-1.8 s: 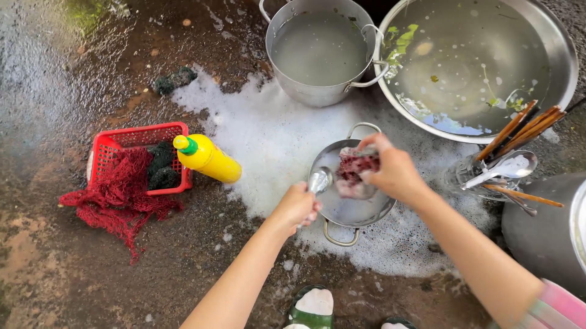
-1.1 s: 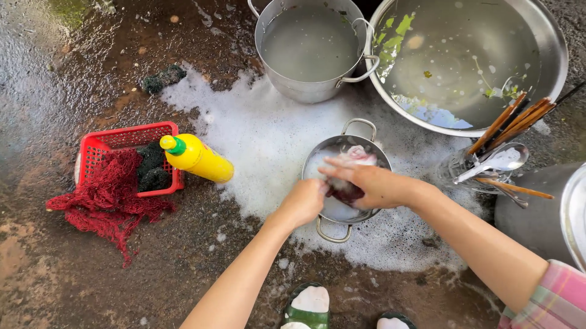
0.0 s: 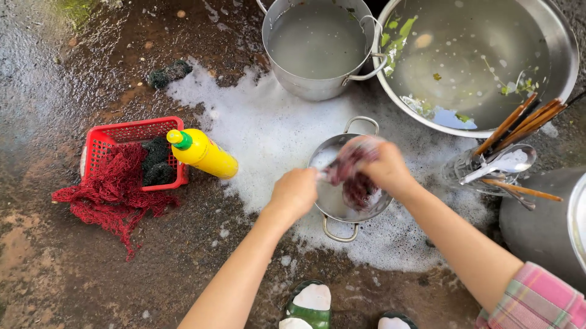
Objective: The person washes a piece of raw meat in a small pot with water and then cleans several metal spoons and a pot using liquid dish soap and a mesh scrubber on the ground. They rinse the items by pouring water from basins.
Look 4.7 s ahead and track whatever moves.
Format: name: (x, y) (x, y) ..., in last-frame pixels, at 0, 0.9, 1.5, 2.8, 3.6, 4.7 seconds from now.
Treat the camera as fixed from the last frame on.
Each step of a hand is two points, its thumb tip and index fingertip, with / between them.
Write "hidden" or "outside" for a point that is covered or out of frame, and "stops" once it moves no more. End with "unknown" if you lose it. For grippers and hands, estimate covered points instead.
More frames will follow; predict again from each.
red mesh scrubber: (355, 174) (371, 162) (357, 174) (359, 179) stops
metal soup spoon: (323, 175) (333, 151) (351, 134) (518, 175) hidden hidden
left hand: (310, 183)/(316, 183) (324, 179)/(326, 180) (347, 136)/(351, 131) (515, 160)/(512, 161) (459, 156)/(445, 133) (396, 75)/(399, 74)
right hand: (356, 171)/(344, 156) (371, 148)/(381, 137) (341, 180)/(344, 161) (544, 167)/(545, 169) (568, 151)/(578, 115) (462, 61)/(452, 50)

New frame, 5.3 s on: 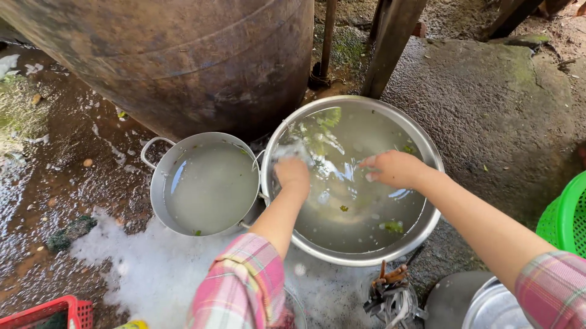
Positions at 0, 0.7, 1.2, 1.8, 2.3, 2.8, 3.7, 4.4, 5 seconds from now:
red mesh scrubber: (286, 318) (286, 318) (285, 324) outside (280, 296) (281, 309) (277, 290) outside (262, 300)
metal soup spoon: hidden (233, 229) (229, 328) (248, 328) (258, 322) (268, 315) (258, 321) (210, 318) outside
left hand: (298, 175)/(299, 173) (221, 248)/(223, 247) outside outside (263, 318)/(263, 315) (252, 322)/(256, 321) outside (202, 316)/(205, 305) (224, 328)/(227, 317)
right hand: (369, 179)/(360, 167) (273, 319)/(256, 301) (290, 321)/(287, 293) (266, 320)/(258, 300) (285, 316)/(285, 294) (282, 317)/(276, 295) (286, 284)/(286, 274) outside/(261, 320) outside/(254, 315)

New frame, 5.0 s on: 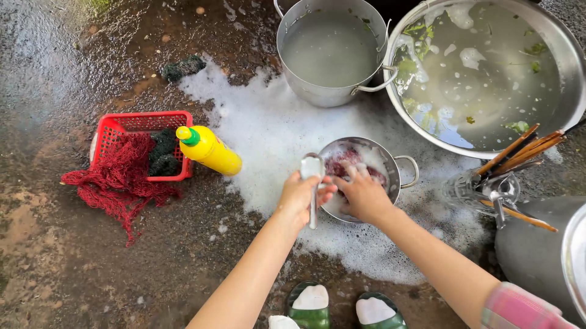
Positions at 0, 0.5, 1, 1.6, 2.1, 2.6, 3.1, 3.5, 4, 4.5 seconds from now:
red mesh scrubber: (346, 164) (347, 174) (351, 186) (355, 175) (350, 170) (351, 179) (353, 184) (352, 187) (368, 173) (359, 176)
metal soup spoon: (312, 178) (329, 180) (333, 190) (321, 165) (310, 143) (319, 179) (331, 170) (343, 162) (359, 151) (336, 155)
left hand: (313, 173)/(313, 169) (330, 193)/(327, 197) (326, 188)/(325, 196) (334, 188)/(337, 190) (294, 133)/(298, 133) (319, 185)/(322, 181) (336, 195)/(333, 194) (327, 190)/(330, 194) (340, 181)/(346, 179) (329, 138)/(333, 137)
right hand: (348, 209)/(333, 178) (351, 209)/(338, 171) (352, 208)/(337, 177) (354, 170)/(345, 167) (343, 190)/(350, 157) (344, 190)/(352, 175) (360, 196)/(337, 170) (347, 195)/(345, 185) (368, 155)/(362, 153) (349, 187)/(351, 162)

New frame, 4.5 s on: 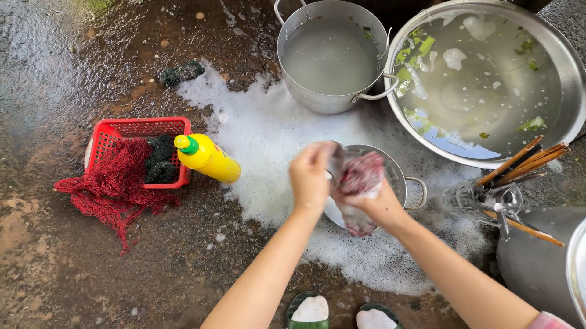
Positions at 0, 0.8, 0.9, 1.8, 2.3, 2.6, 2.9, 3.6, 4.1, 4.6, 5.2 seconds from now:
red mesh scrubber: (359, 183) (363, 171) (350, 176) (353, 197) (368, 184) (341, 179) (355, 195) (355, 183) stops
metal soup spoon: (335, 161) (333, 185) (333, 195) (338, 197) (336, 192) (357, 156) (336, 174) (432, 182) (529, 193) (541, 198) hidden
left hand: (328, 144)/(332, 142) (322, 195)/(324, 194) (330, 195)/(328, 202) (328, 200)/(334, 202) (325, 191)/(326, 204) (337, 201)/(337, 206) (347, 172)/(346, 169) (394, 185)/(396, 160) (398, 189)/(402, 172) (396, 190)/(400, 176) (388, 119)/(390, 107)
right hand: (349, 194)/(351, 167) (358, 189)/(371, 154) (349, 204)/(358, 156) (351, 211)/(342, 194) (360, 187)/(352, 175) (355, 169)/(354, 160) (351, 185)/(347, 166) (451, 201)/(443, 177) (552, 222)/(554, 197) (560, 205)/(562, 195) (553, 175)/(558, 134)

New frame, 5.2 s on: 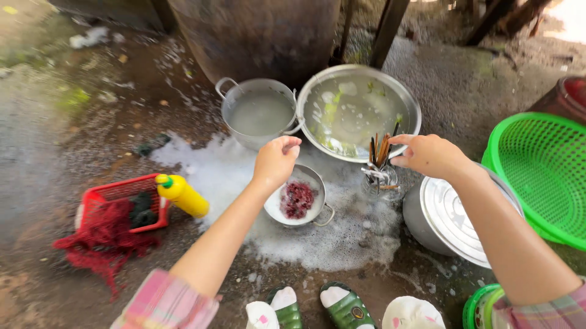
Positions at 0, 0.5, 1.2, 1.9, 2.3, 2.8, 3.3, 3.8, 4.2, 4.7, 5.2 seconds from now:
large two-handled aluminum pot: (260, 112) (260, 112) (260, 112) (259, 127) (262, 126) (271, 120) (275, 118) (289, 117) (307, 113) (326, 118) (249, 128)
left hand: (296, 148)/(297, 141) (275, 143)/(267, 133) (228, 132)/(216, 126) (216, 107)/(217, 107) (221, 95)/(223, 94) (244, 75)/(246, 75) (268, 63)/(269, 60) (317, 62)/(325, 58) (359, 66)/(367, 59) (401, 76)/(402, 70) (202, 114)/(192, 110)
right hand: (397, 163)/(395, 140) (365, 169)/(353, 149) (298, 153)/(310, 137) (300, 157)/(295, 160) (309, 165)/(302, 167) (314, 170)/(306, 172) (313, 177)/(306, 178) (304, 176)/(300, 176) (302, 174)/(301, 176) (306, 172)/(307, 174) (313, 140)/(308, 145)

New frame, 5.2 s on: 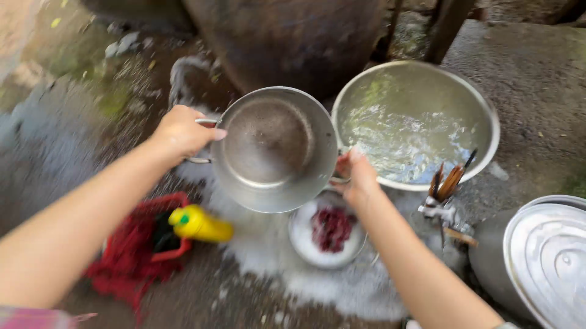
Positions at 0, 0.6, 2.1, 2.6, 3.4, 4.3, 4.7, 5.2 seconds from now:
large two-handled aluminum pot: (274, 150) (213, 279) (228, 280) stops
yellow dish soap bottle: (201, 225) (201, 225) (139, 300) (193, 259) (227, 227) (264, 231) (222, 247) (222, 219)
left hand: (220, 137)/(209, 132) (158, 318)/(166, 317) (82, 315)/(65, 312) (180, 287)/(160, 257) (217, 268)/(203, 262) (254, 273)/(255, 263) (171, 262)/(192, 243) (192, 304)/(165, 268)
right hand: (352, 157)/(345, 163) (260, 202)/(266, 209) (237, 255)/(239, 233) (229, 275)/(231, 272) (212, 249)/(222, 229) (256, 205)/(269, 205) (221, 277)/(231, 272) (198, 312)/(191, 264)

